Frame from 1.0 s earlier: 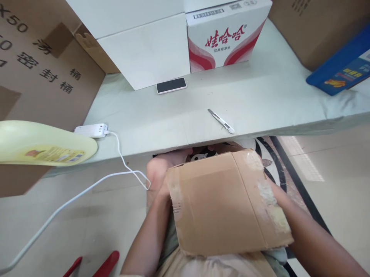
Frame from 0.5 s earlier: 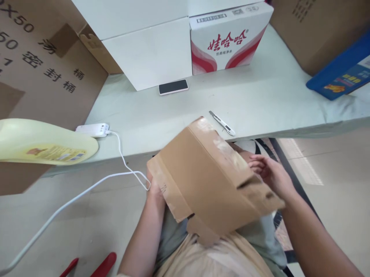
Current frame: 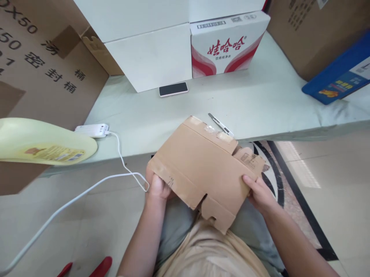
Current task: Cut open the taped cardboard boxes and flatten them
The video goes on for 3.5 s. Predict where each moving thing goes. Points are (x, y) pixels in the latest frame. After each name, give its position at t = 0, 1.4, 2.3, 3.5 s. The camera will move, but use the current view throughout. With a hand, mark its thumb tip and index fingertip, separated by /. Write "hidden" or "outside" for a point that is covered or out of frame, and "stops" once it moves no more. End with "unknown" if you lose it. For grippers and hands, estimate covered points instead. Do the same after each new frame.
flattened brown cardboard box: (207, 171) (265, 35) stops
left hand: (163, 162)/(168, 159) (189, 134)/(189, 126) (159, 127)/(173, 125) (184, 140)/(181, 143)
right hand: (243, 174)/(239, 169) (277, 57)/(284, 58) (246, 116)/(245, 113) (252, 118)/(249, 113)

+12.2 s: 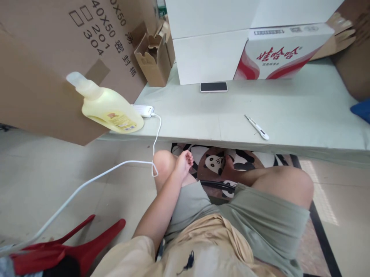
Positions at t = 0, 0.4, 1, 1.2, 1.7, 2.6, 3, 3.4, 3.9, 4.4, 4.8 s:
small taped cardboard box: (154, 60) (154, 60) (155, 51) (154, 53) (156, 66) (251, 96) (246, 92) (246, 89) (228, 101) (210, 109) (213, 101)
left hand: (190, 147)/(189, 157) (202, 148)/(201, 156) (163, 68)/(164, 68) (163, 68)/(161, 66) (160, 68)/(157, 63) (245, 113)/(241, 101) (233, 102)/(223, 93) (244, 111)/(234, 95) (200, 86)/(201, 90) (200, 91)/(201, 98) (202, 90)/(205, 89)

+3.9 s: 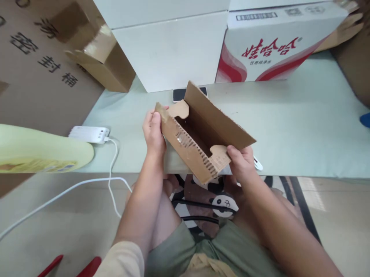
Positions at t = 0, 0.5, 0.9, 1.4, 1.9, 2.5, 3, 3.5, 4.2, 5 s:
small taped cardboard box: (201, 137) (170, 158) (177, 138) (179, 128) (186, 108) (190, 120) (180, 111) (183, 119) (184, 117) (179, 121)
white utility knife: (257, 163) (257, 163) (257, 163) (257, 163) (257, 163) (257, 163) (239, 135) (242, 131) (234, 142) (257, 130)
left hand: (156, 112)/(166, 114) (156, 122)/(166, 125) (167, 112)/(171, 111) (149, 120)/(156, 111) (158, 117)/(172, 120) (168, 127)/(172, 124) (156, 119)/(168, 115) (162, 126)/(171, 116) (166, 123)/(173, 116) (155, 124)/(168, 119)
right hand: (228, 147)/(221, 139) (220, 173)/(220, 153) (213, 144)/(212, 139) (222, 140)/(216, 134) (203, 166)/(201, 134) (235, 145)/(226, 135) (233, 141)/(236, 143) (234, 140)/(226, 125) (228, 146)/(214, 134) (246, 140)/(236, 118)

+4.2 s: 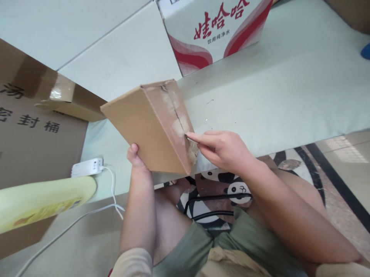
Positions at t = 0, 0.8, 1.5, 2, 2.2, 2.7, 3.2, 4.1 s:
small taped cardboard box: (151, 129) (151, 133) (157, 136) (154, 132) (153, 132) (157, 136) stops
white utility knife: (199, 142) (208, 127) (199, 127) (195, 131) (196, 144) (210, 125) (204, 128) (209, 128)
left hand: (132, 143)/(143, 131) (123, 147)/(140, 135) (132, 150)/(145, 138) (130, 148)/(146, 136) (130, 145)/(147, 132) (134, 149)/(145, 135) (134, 148)/(146, 134) (134, 145)/(150, 136)
right hand: (200, 145)/(185, 136) (211, 136)/(194, 116) (207, 137)/(187, 118) (203, 141)/(183, 123) (198, 146)/(179, 130) (214, 134)/(194, 115) (211, 136)/(191, 119) (212, 137)/(195, 119)

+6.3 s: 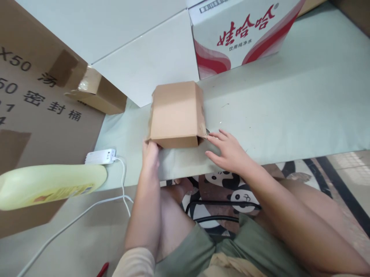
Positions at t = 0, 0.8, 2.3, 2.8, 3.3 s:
small taped cardboard box: hidden (188, 117) (196, 129) (185, 134) (179, 127)
right hand: (208, 151)/(204, 138) (209, 150)/(202, 143) (242, 129)/(230, 131) (230, 129)/(229, 126) (224, 128)/(226, 125)

